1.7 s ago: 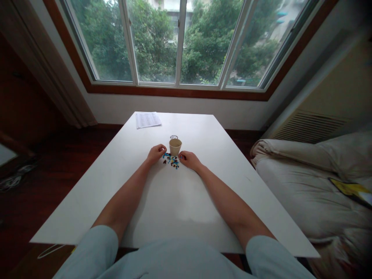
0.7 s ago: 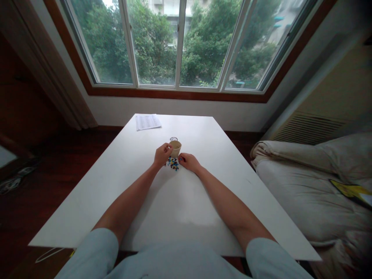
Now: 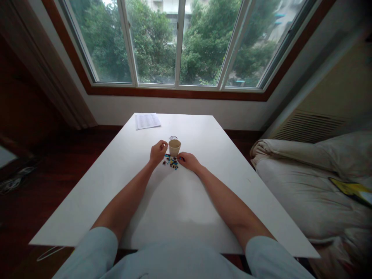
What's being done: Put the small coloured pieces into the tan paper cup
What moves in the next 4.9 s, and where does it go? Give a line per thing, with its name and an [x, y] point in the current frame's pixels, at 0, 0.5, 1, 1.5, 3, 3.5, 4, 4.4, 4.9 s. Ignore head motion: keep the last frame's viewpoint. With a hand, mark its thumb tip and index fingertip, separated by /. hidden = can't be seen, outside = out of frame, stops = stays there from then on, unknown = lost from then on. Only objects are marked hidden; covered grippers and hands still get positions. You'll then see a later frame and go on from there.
small coloured piece: [179, 158] [182, 152] [180, 146] [178, 147] hidden hidden hidden hidden hidden
small coloured piece: hidden hidden hidden hidden [167, 158] [166, 153] [168, 145] stops
left hand: [167, 146]/[167, 146] [168, 160]/[167, 161] [166, 162]/[167, 162] [164, 162]/[167, 162] [166, 160]/[167, 161] [164, 154]/[166, 155] [169, 145]/[168, 145] [172, 144]/[171, 146] [171, 144]/[172, 144]
right hand: [180, 161]/[178, 160] [183, 153]/[182, 151] [181, 146]/[180, 145] [179, 146]/[178, 146] [186, 150]/[184, 150] stops

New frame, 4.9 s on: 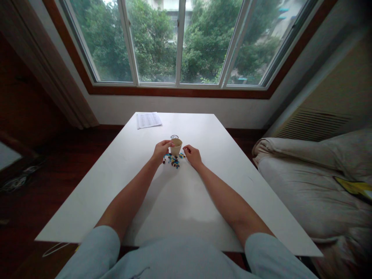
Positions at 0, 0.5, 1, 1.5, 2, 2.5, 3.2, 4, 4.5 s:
small coloured piece: hidden hidden hidden hidden hidden hidden [166, 154] [165, 149] [168, 145]
left hand: [172, 143]/[173, 143] [173, 143]/[174, 140] [166, 144]/[168, 142] [167, 155]/[169, 154] [166, 155]/[168, 154] [166, 155]/[169, 153] [167, 155]/[168, 155] [165, 147]/[165, 146] [168, 144]/[167, 143]

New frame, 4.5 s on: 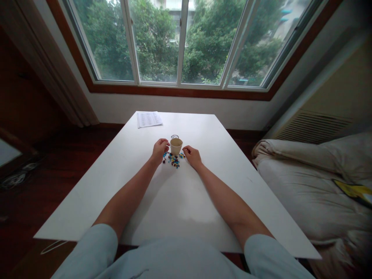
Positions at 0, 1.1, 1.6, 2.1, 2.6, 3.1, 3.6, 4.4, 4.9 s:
left hand: [168, 144]/[167, 142] [173, 143]/[174, 140] [170, 144]/[173, 144] [165, 150]/[167, 150] [166, 152]/[167, 153] stops
right hand: [185, 150]/[183, 151] [185, 151]/[183, 151] [185, 151]/[184, 151] [176, 162]/[174, 160] [180, 159]/[177, 157] [179, 160]/[174, 158] stops

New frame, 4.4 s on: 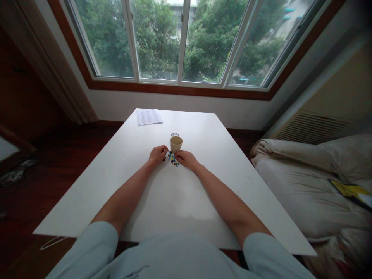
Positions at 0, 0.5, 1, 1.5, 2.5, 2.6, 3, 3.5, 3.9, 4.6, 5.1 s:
pinch of small coloured pieces: hidden [175, 157] [176, 155] [178, 150] [176, 149] [174, 154] [175, 155] [174, 155] [174, 157] [175, 153] [178, 149]
right hand: [177, 159]/[175, 158] [177, 159]/[174, 157] [178, 157]/[176, 157] [180, 151]/[180, 150] [179, 150]/[177, 149] [176, 155]/[174, 155] [177, 158]/[174, 157] [177, 158]/[174, 158] [176, 160]/[173, 159] [176, 156]/[176, 156] [180, 152]/[180, 152]

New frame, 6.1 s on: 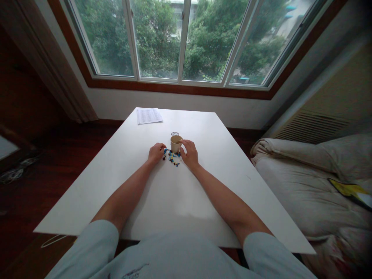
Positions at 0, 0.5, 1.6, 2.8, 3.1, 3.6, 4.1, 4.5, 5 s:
pinch of small coloured pieces: hidden hidden hidden hidden [176, 155] [178, 152] [181, 148] stops
left hand: [163, 148]/[166, 148] [166, 151]/[169, 148] [167, 152]/[171, 152] [166, 152]/[170, 151] [165, 151]/[169, 151] [167, 155]/[165, 155] [164, 159]/[165, 157] [165, 158]/[165, 157] [164, 153]/[166, 153]
right hand: [182, 148]/[180, 141] [188, 147]/[185, 142] [181, 154]/[180, 154] [177, 157]/[175, 156] [177, 157]/[176, 156] [179, 153]/[179, 153] [181, 151]/[180, 151] [184, 148]/[181, 148] [185, 148]/[182, 147]

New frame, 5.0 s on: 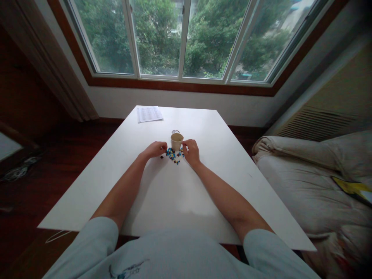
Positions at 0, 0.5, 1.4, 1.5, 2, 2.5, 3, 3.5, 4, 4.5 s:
handful of small coloured pieces: [164, 148] [163, 146] [151, 143] [152, 142] [156, 140] [164, 140] [172, 140] [170, 142] [172, 139] hidden
left hand: [164, 151]/[166, 151] [164, 148]/[166, 150] [149, 139]/[148, 137] [151, 139]/[149, 136] [157, 136]/[155, 133] [165, 139]/[163, 133] [173, 135]/[173, 135] [175, 136]/[173, 139] [175, 136]/[175, 134] [171, 138]/[174, 137]

